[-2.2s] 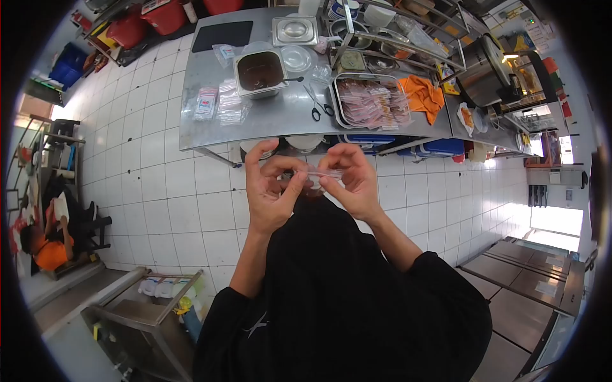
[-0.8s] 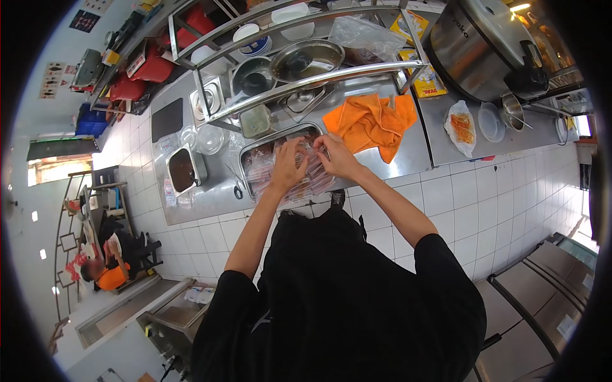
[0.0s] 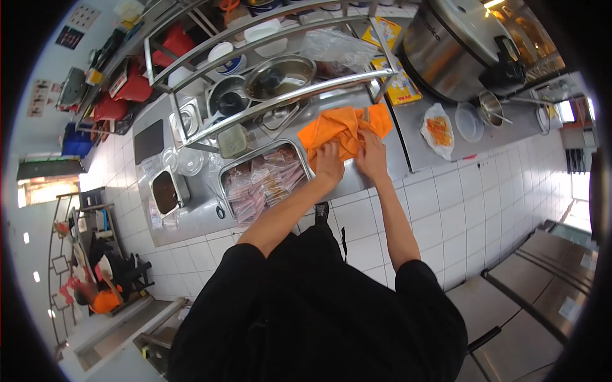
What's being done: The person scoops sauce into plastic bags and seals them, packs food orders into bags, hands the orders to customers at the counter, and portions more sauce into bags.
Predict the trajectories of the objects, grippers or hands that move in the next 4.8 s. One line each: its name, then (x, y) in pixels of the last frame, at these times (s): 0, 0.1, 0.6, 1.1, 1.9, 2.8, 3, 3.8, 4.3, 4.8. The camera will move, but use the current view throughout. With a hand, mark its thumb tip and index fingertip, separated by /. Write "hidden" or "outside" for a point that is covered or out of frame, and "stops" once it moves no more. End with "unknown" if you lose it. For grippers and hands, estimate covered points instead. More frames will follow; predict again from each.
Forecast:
small clear zip bag: hidden hidden hidden hidden (138, 228) (137, 236) (139, 238) (142, 236) (146, 228) (149, 237)
left hand: (344, 161)/(337, 139) (343, 165)/(332, 146) (322, 198)/(322, 188) (157, 223)/(154, 217) (136, 229)/(136, 228) (136, 239)/(131, 236) (139, 241)/(137, 238) (142, 242)/(142, 236) (146, 230)/(151, 235) (149, 245)/(149, 246)
right hand: (363, 145)/(363, 130) (364, 146)/(363, 131) (357, 150)/(362, 134) (192, 225)/(194, 224) (140, 238)/(141, 230) (140, 235)/(145, 237) (138, 238)/(143, 239) (141, 239)/(147, 239) (145, 232)/(152, 235) (153, 244)/(159, 245)

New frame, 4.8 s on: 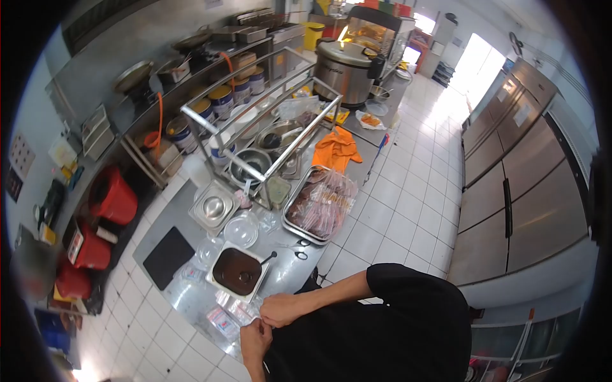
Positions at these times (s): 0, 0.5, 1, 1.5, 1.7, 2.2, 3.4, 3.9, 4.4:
small clear zip bag: (256, 316) (253, 322) (252, 317) (261, 317) (261, 313) hidden (218, 309) (217, 292) (220, 273)
black ladle: (260, 265) (260, 265) (260, 265) (260, 265) (260, 265) (260, 265) (250, 256) (242, 242) (242, 237)
left hand: (266, 322)/(263, 328) (253, 324)/(240, 318) (260, 317)/(244, 312) (267, 316)/(257, 305) (267, 314)/(259, 303) (260, 310)/(252, 301) (224, 304)/(218, 301) (221, 286)/(214, 281) (222, 275)/(216, 270)
right hand: (267, 320)/(274, 317) (265, 321)/(272, 316) (252, 317)/(251, 311) (260, 335)/(271, 323) (263, 336)/(271, 322) (263, 307)/(267, 308) (268, 236)/(263, 241) (276, 214)/(268, 221) (282, 208)/(274, 215)

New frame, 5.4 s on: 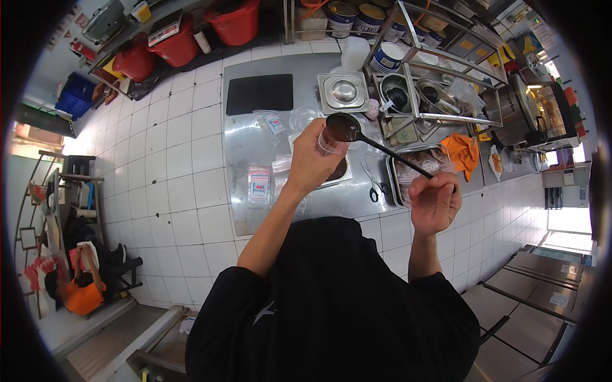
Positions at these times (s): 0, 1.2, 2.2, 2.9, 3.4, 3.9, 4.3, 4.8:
small clear zip bag: (329, 145) (320, 144) (306, 188) (325, 175) (327, 180) (347, 185) (362, 182) (359, 178)
black ladle: (377, 146) (371, 149) hidden hidden (365, 158) stops
left hand: (347, 144)/(342, 134) (344, 142)/(337, 131) (298, 197)/(319, 136) (313, 164)/(315, 161) (322, 171)/(323, 168) (341, 170)/(342, 173) (353, 163)/(352, 168) (353, 161)/(353, 164)
right hand: (454, 188)/(433, 180) (438, 204)/(420, 192) (331, 179)/(331, 166) (339, 164)/(339, 168) (334, 175)/(336, 174) (358, 172)/(356, 174) (374, 167)/(373, 169) (379, 173)/(378, 175)

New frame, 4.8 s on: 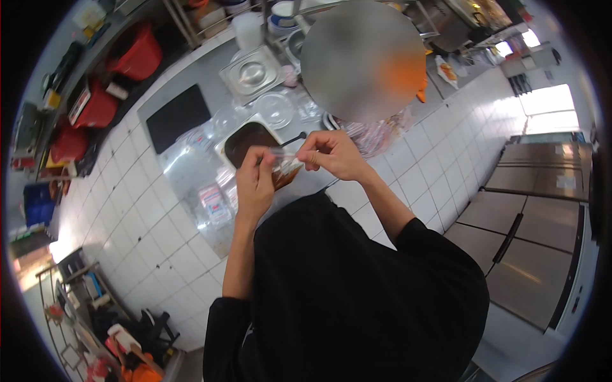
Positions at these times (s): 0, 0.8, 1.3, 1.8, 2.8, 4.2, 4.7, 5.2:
small clear zip bag: (285, 167) (375, 95) (376, 94) (379, 89) (385, 90) hidden hidden hidden
small clear zip bag: hidden hidden hidden hidden hidden hidden (260, 189) (291, 160)
left hand: (269, 154)/(273, 155) (219, 188)/(230, 187) (222, 187)/(234, 187) unknown
right hand: (304, 152)/(305, 153) (382, 95)/(378, 90) (384, 94)/(378, 87) (387, 86)/(385, 86) (393, 83)/(394, 90) (317, 126)/(317, 122) (272, 192)/(273, 197) (306, 152)/(311, 143)

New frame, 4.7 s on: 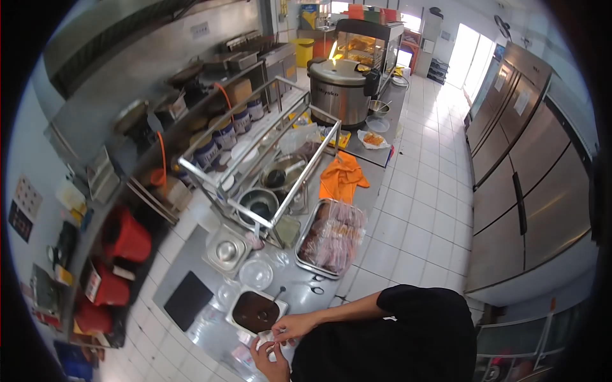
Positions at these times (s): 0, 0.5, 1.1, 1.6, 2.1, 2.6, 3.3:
small clear zip bag: (267, 340) (278, 313) (275, 309) (271, 323) (280, 335) (280, 336) hidden
left hand: (275, 345)/(267, 341) (276, 324)/(274, 324) (283, 315)/(281, 317) (275, 329)/(275, 331) (281, 340)/(281, 344) (286, 339)/(266, 333) (297, 333)/(287, 327)
right hand: (275, 339)/(280, 341) (282, 306)/(284, 297) (280, 315)/(286, 312) (277, 325)/(282, 324) (284, 331)/(289, 328) (285, 331)/(289, 325) (293, 351)/(293, 341)

